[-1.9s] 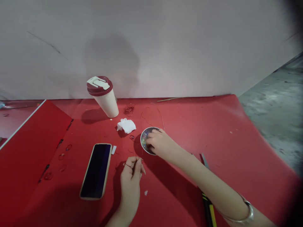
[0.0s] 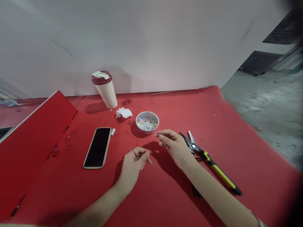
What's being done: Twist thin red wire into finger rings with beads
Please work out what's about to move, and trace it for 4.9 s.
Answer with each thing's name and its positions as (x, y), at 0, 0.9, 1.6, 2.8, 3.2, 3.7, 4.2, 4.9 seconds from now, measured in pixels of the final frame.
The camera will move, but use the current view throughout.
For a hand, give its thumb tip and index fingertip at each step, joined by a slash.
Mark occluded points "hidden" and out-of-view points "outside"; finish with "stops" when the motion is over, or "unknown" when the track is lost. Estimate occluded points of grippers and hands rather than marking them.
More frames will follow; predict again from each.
small purple bead: (157, 136) (160, 134) (159, 134) (154, 139) (147, 156) (144, 165) hidden hidden
right hand: (159, 136)/(159, 134) (161, 135)/(159, 132) (161, 134)/(159, 132) (155, 141)/(155, 134) (154, 143)/(154, 145) (157, 139)/(157, 144) (162, 134)/(163, 138) (150, 148)/(152, 147)

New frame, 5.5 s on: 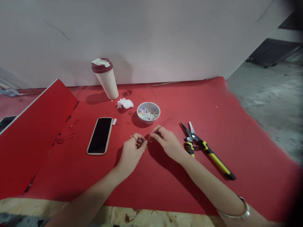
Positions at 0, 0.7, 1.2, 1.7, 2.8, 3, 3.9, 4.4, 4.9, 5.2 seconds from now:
left hand: (146, 141)/(145, 143) (144, 139)/(145, 138) (144, 139)/(144, 134) (143, 143)/(144, 143) (145, 144)/(144, 147) (144, 143)/(144, 148) (147, 141)/(148, 138) (145, 138)/(142, 141) (141, 134)/(142, 136) (140, 134)/(142, 136)
right hand: (151, 134)/(153, 137) (152, 132)/(154, 136) (149, 138)/(148, 138) (148, 139)/(147, 141) (149, 139)/(149, 143) (149, 138)/(149, 142) (149, 138)/(150, 140) (150, 138)/(151, 141) (148, 139)/(149, 142) (150, 136)/(150, 139)

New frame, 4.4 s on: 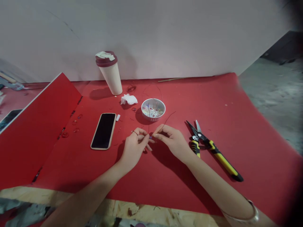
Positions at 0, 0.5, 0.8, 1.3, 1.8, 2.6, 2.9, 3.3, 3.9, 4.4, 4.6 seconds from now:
small purple bead: (151, 137) (150, 138) (150, 137) (150, 136) (151, 138) (152, 133) (151, 133) (151, 135) (149, 140) (149, 143) (149, 143)
left hand: (149, 135)/(146, 138) (145, 131)/(146, 133) (144, 130)/(146, 133) (145, 131)/(145, 134) (145, 131)/(145, 134) (146, 131)/(149, 132) (147, 131)/(149, 133) (146, 130)/(148, 134) (148, 133)/(149, 138) (149, 136)/(149, 142) (149, 137)/(149, 143)
right hand: (155, 135)/(155, 138) (153, 136)/(153, 139) (154, 133)/(154, 136) (154, 133)/(155, 135) (152, 137)/(158, 136) (157, 131)/(162, 132) (157, 130)/(162, 131) (155, 132)/(159, 132) (153, 136)/(156, 135) (154, 139)/(153, 139) (153, 139)/(154, 135)

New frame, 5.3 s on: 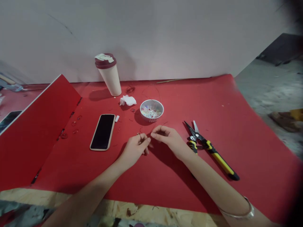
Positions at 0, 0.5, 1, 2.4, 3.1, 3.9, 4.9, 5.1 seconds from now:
thin red wire: (150, 135) (154, 129) (156, 130) (151, 130) (154, 131) (157, 133) (146, 134) (148, 137)
left hand: (151, 138)/(149, 146) (150, 135)/(146, 144) (153, 137)/(147, 145) (144, 133)/(144, 140) (146, 135)/(145, 142) (149, 135)/(148, 142) (146, 135)/(145, 141) (149, 143)/(149, 144)
right hand: (152, 135)/(153, 136) (161, 122)/(156, 126) (166, 121)/(160, 121) (158, 126)/(154, 121) (163, 121)/(154, 129) (169, 117)/(164, 125) (170, 124)/(177, 112) (158, 134)/(148, 129)

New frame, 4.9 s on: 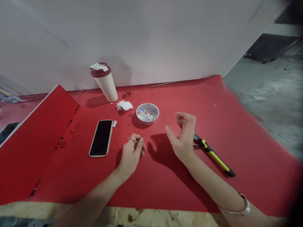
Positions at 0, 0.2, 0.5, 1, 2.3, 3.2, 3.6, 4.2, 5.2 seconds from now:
thin red wire: (143, 138) (145, 141) (143, 141) (135, 145) (135, 153) (137, 153) (137, 154) (138, 151) (136, 148)
small purple bead: hidden hidden (140, 142) (131, 147) (132, 151) (134, 153) (135, 156) (137, 151) (134, 147)
left hand: (143, 139)/(143, 144) (146, 146)/(146, 147) (147, 144)/(145, 142) (141, 136)/(141, 138) (143, 139)/(150, 141) (144, 139)/(145, 150) (148, 140)/(139, 146) (142, 139)/(134, 149) (143, 141)/(143, 135)
right hand: (165, 127)/(170, 115) (154, 137)/(144, 132) (152, 139)/(148, 141) (143, 148)/(139, 149) (136, 156)/(138, 152) (143, 149)/(142, 155) (145, 149)/(141, 154) (143, 152)/(139, 158) (141, 150)/(137, 149)

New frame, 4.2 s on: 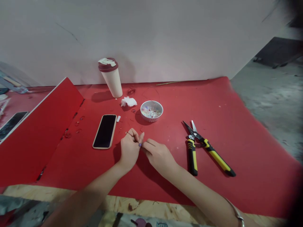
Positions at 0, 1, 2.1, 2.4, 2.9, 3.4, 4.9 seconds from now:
left hand: (145, 134)/(137, 142) (146, 135)/(146, 131) (146, 146)/(142, 123) (151, 146)/(147, 127) (154, 147)/(153, 135) (153, 144)/(150, 139) (139, 142)/(142, 130)
right hand: (145, 146)/(141, 151) (144, 144)/(140, 142) (144, 150)/(141, 136) (143, 150)/(142, 139) (142, 149)/(144, 143) (139, 152)/(140, 136) (143, 146)/(142, 140)

